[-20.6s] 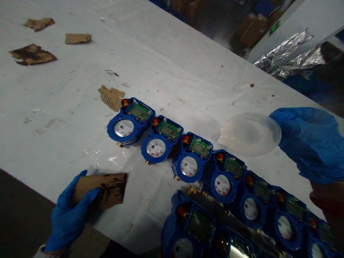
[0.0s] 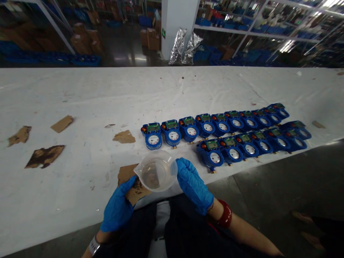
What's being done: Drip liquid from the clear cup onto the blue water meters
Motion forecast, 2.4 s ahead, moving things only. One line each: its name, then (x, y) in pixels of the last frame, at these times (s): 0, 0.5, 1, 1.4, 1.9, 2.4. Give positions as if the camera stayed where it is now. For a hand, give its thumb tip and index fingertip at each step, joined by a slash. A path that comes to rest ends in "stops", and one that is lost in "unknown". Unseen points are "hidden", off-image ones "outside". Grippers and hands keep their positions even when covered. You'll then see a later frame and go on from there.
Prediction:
clear plastic measuring cup: hidden hidden (180, 176) (179, 176) (177, 172) (181, 167)
large stained cardboard piece: (134, 183) (140, 182) (145, 182) (145, 183) hidden hidden
left hand: (137, 193)/(133, 180) (140, 193)/(139, 179) (142, 195)/(143, 180) (140, 195)/(147, 184) unknown

